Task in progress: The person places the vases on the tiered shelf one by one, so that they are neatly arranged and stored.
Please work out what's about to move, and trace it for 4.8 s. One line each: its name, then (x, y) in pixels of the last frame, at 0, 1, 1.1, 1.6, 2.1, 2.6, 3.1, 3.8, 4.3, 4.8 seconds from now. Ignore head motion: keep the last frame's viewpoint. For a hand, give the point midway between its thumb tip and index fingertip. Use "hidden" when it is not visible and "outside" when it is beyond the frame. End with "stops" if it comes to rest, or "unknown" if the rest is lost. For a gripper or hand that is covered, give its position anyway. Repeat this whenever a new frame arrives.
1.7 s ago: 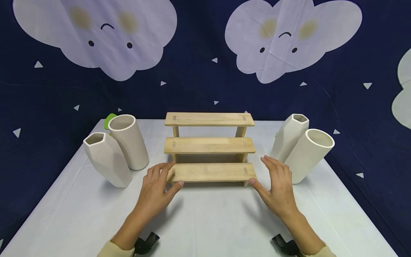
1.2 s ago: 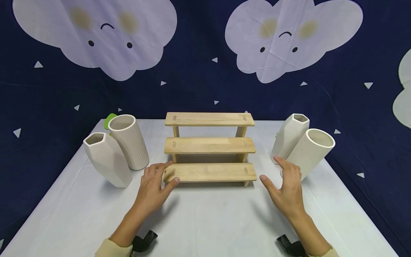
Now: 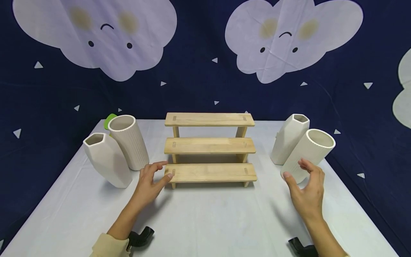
left hand: (170, 170) (170, 170) (170, 170) (172, 171) (174, 171) (176, 171) (178, 171) stops
right hand: (295, 168) (314, 168) (315, 167) (317, 165) (315, 160) (311, 157) (308, 158) (305, 160) stops

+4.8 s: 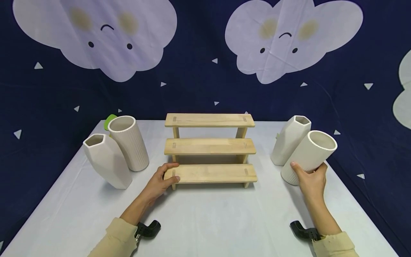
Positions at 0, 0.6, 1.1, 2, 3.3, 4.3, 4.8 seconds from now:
white ribbed cylindrical vase: (310, 157) (310, 158) (310, 159) (299, 155) (272, 151) (246, 151) (240, 150)
right hand: (305, 161) (306, 161) (306, 162) (293, 161) (266, 155) (243, 156) (238, 155)

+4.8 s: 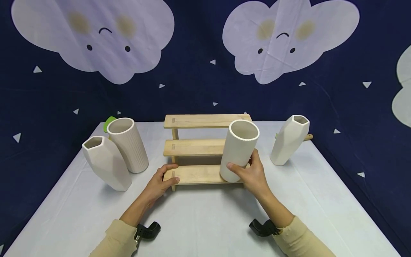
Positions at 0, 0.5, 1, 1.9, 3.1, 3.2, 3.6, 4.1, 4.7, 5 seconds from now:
white ribbed cylindrical vase: (239, 151) (234, 151) stops
right hand: (236, 155) (232, 156) (229, 156) (230, 156) (249, 162) (250, 163) (251, 165) (249, 167) (247, 170) (247, 170)

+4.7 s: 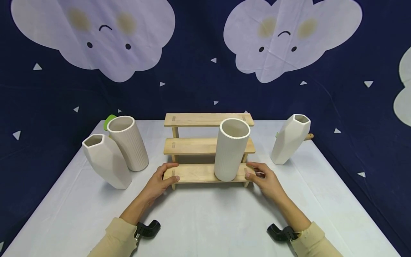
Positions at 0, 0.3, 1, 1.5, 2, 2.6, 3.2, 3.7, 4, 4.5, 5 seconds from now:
left hand: (179, 171) (179, 172) (179, 172) (178, 172) (169, 172) (159, 174) (141, 173) (120, 172) (106, 170) (99, 165) (101, 160)

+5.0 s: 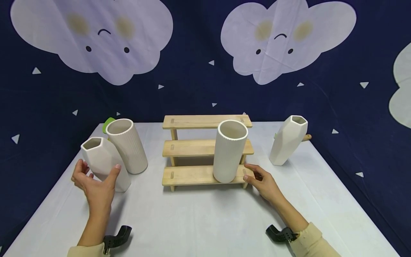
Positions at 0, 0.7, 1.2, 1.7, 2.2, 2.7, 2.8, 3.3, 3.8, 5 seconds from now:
white faceted vase: (105, 164) (105, 164) (105, 164) (105, 164) (104, 166) (107, 166) (108, 166) (123, 161) (146, 156) (182, 149)
left hand: (100, 163) (105, 161) (108, 161) (108, 161) (108, 161) (110, 163) (112, 164) (128, 161) (151, 155) (185, 148)

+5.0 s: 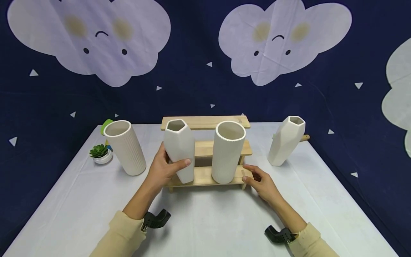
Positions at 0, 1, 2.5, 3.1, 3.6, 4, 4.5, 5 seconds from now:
left hand: (183, 150) (190, 148) (191, 149) (185, 150) (177, 151) (167, 153) (155, 155) (141, 159)

